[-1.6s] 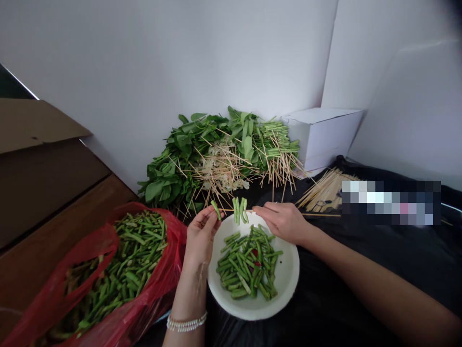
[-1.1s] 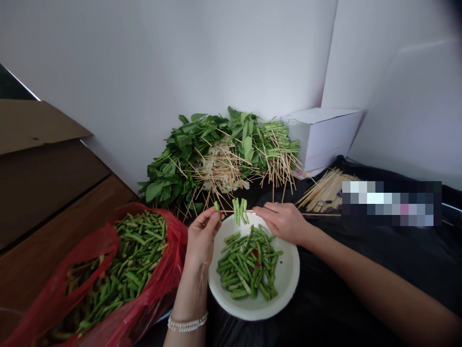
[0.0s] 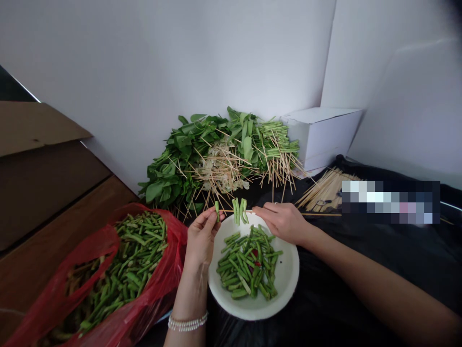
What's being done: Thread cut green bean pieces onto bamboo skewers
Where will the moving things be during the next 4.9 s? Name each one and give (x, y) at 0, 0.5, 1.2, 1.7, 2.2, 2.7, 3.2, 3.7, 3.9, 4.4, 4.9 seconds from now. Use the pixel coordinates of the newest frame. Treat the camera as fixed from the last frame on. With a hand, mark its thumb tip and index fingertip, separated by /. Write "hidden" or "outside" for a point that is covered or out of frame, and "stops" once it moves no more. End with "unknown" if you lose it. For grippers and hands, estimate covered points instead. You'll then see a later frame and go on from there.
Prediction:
green bean piece: (217, 211) (219, 208) (231, 209) (231, 209) (231, 210) (231, 209) (231, 211) (230, 212) (230, 213) (231, 210) (231, 210)
green bean piece: hidden hidden hidden hidden (229, 231) (217, 208) (216, 207) (219, 208) (223, 209) (227, 209) (227, 210)
left hand: (219, 214)/(215, 209) (220, 215)/(215, 210) (240, 228)/(237, 221) (227, 241)/(233, 240) (234, 231)/(239, 225) (219, 215)/(216, 210) (219, 215)/(216, 209) (221, 215)/(216, 211) (224, 217)/(220, 213) (236, 223)/(232, 216) (236, 246)/(247, 238)

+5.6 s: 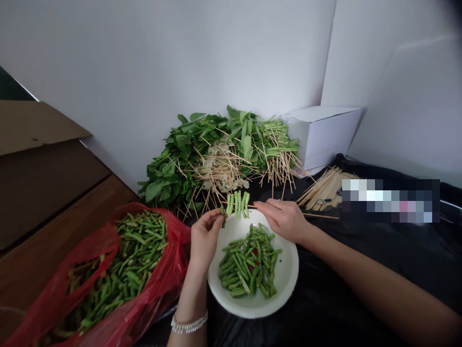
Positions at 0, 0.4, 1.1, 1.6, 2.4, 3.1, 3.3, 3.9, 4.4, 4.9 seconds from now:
bamboo skewer with green beans: (248, 206) (245, 211) (246, 212) (245, 211) (245, 212) (227, 200) (228, 198) (279, 154) (280, 149) hidden
green bean piece: (232, 203) (230, 212) (230, 213) (230, 211) (229, 215) hidden hidden hidden hidden hidden
green bean piece: (228, 203) (226, 210) (227, 211) (226, 210) (225, 213) hidden hidden hidden hidden hidden
green bean piece: (224, 218) (217, 212) (217, 213) (218, 211) (221, 211) hidden hidden hidden hidden hidden
left hand: (226, 217)/(222, 211) (217, 213)/(212, 209) (217, 214)/(213, 209) (218, 213)/(215, 207) (224, 217)/(220, 213) (211, 211)/(203, 213) (207, 211)/(198, 211) (215, 212)/(213, 205) stops
right hand: (263, 211)/(253, 206) (260, 215)/(253, 211) (262, 215)/(252, 212) (262, 214)/(252, 212) (262, 216)/(251, 214) (276, 192)/(266, 189) (282, 187)/(277, 189) (288, 178)/(283, 181) (287, 181)/(284, 185) (310, 189)/(303, 187)

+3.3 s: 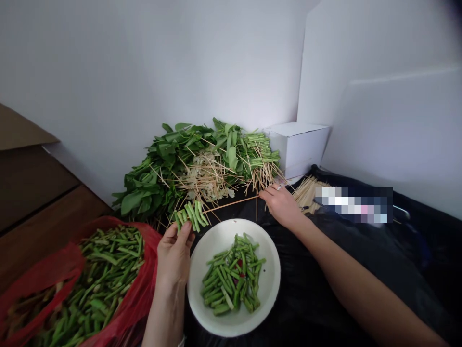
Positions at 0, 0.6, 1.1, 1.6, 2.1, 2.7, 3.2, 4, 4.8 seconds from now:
bamboo skewer with green beans: (213, 209) (262, 165) (263, 161) hidden hidden hidden hidden hidden hidden
bamboo skewer: hidden hidden hidden hidden (288, 205) (252, 207) (240, 212) (233, 224) (232, 226)
green bean piece: hidden hidden hidden hidden hidden hidden (229, 247) (214, 224) (212, 224)
left hand: (190, 224)/(181, 224) (198, 224)/(197, 217) (199, 225)/(198, 219) (202, 225)/(200, 219) (208, 228)/(209, 223) (232, 267)/(252, 260) (230, 250)/(234, 247) (216, 234)/(212, 228) (214, 231)/(211, 226)
right hand: (265, 197)/(260, 199) (271, 188)/(267, 191) (270, 191)/(268, 194) (291, 198)/(285, 196) (286, 202)/(282, 205) (262, 206)/(256, 208) (253, 213)/(241, 211) (247, 226)/(234, 223) (246, 229)/(234, 225)

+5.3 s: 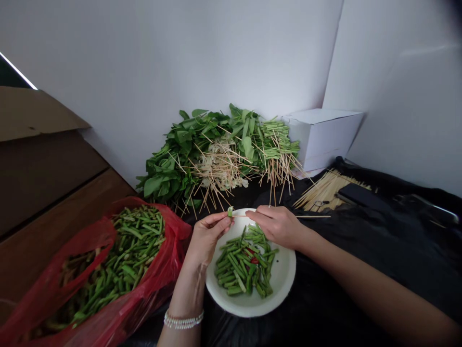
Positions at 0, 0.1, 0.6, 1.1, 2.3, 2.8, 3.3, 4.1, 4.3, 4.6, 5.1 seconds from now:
green bean piece: (230, 211) (231, 213) (224, 210) (239, 215) (242, 207) (243, 205) (241, 209) (240, 211) (240, 212) (239, 213) (236, 219)
green bean piece: hidden hidden hidden hidden hidden (223, 208) (216, 205) (220, 207) (221, 206) (220, 207) (232, 216)
left hand: (232, 220)/(228, 215) (232, 221)/(229, 215) (226, 217)/(222, 213) (240, 231)/(238, 223) (244, 241)/(246, 243) (227, 216)/(227, 213) (219, 213)/(220, 208) (223, 216)/(222, 210) (223, 216)/(222, 211) (221, 216)/(218, 213) (232, 222)/(229, 219)
right hand: (258, 220)/(247, 217) (257, 220)/(246, 218) (258, 218)/(250, 217) (258, 216)/(251, 215) (260, 211)/(252, 210) (261, 211)/(252, 207) (260, 215)/(250, 209) (259, 216)/(251, 213) (259, 217)/(251, 213) (259, 217)/(251, 214) (256, 223)/(247, 220)

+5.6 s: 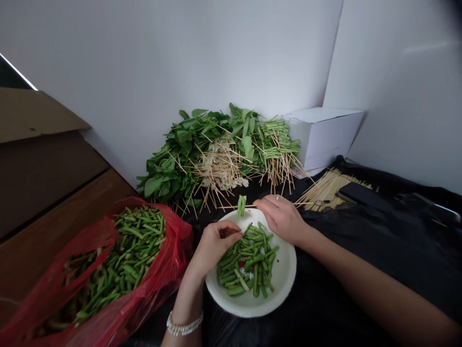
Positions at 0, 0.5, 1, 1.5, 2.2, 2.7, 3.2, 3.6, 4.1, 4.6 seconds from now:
bamboo skewer: (250, 206) (250, 207) (250, 205) (249, 206) (248, 209) (247, 212) (246, 214) (246, 215) (248, 210) (248, 209)
green bean piece: (243, 205) (243, 207) (244, 203) (242, 204) (242, 207) (241, 211) (239, 213) (239, 216) (241, 209) (241, 210)
green bean piece: (240, 205) (239, 207) (240, 203) (239, 204) (238, 207) (237, 210) (235, 213) (234, 216) (237, 209) (237, 210)
green bean piece: hidden hidden (223, 205) (218, 202) (220, 203) (222, 207) (224, 208) (230, 213) (233, 207) (234, 207)
left hand: (244, 236)/(242, 232) (246, 246)/(252, 246) (222, 215)/(221, 209) (218, 213)/(215, 208) (220, 215)/(217, 210) (225, 219)/(221, 214) (225, 216)/(223, 215) (233, 221)/(232, 218) (240, 267)/(247, 241) (240, 240)/(248, 235)
right hand: (263, 209)/(253, 209) (262, 209)/(253, 208) (265, 208)/(253, 205) (263, 210)/(252, 206) (264, 212)/(252, 209) (263, 215)/(251, 213) (259, 218)/(249, 214) (260, 218)/(250, 217) (261, 214)/(252, 212) (262, 214)/(252, 212)

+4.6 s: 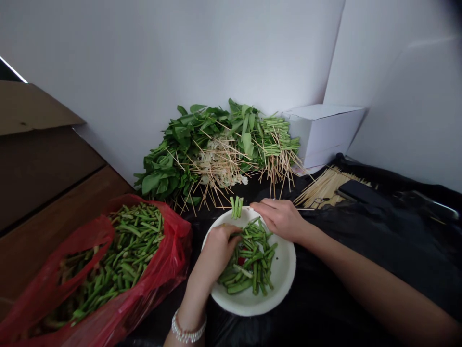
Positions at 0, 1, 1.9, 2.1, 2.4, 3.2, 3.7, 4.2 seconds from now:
green bean piece: hidden (220, 206) (215, 203) (215, 204) (216, 203) (227, 210) (230, 206) (229, 206)
left hand: (239, 238)/(247, 232) (221, 212)/(221, 208) (216, 211)/(213, 207) (217, 212)/(213, 207) (217, 211)/(214, 207) (226, 216)/(223, 214) (235, 244)/(245, 240) (230, 248)/(242, 248)

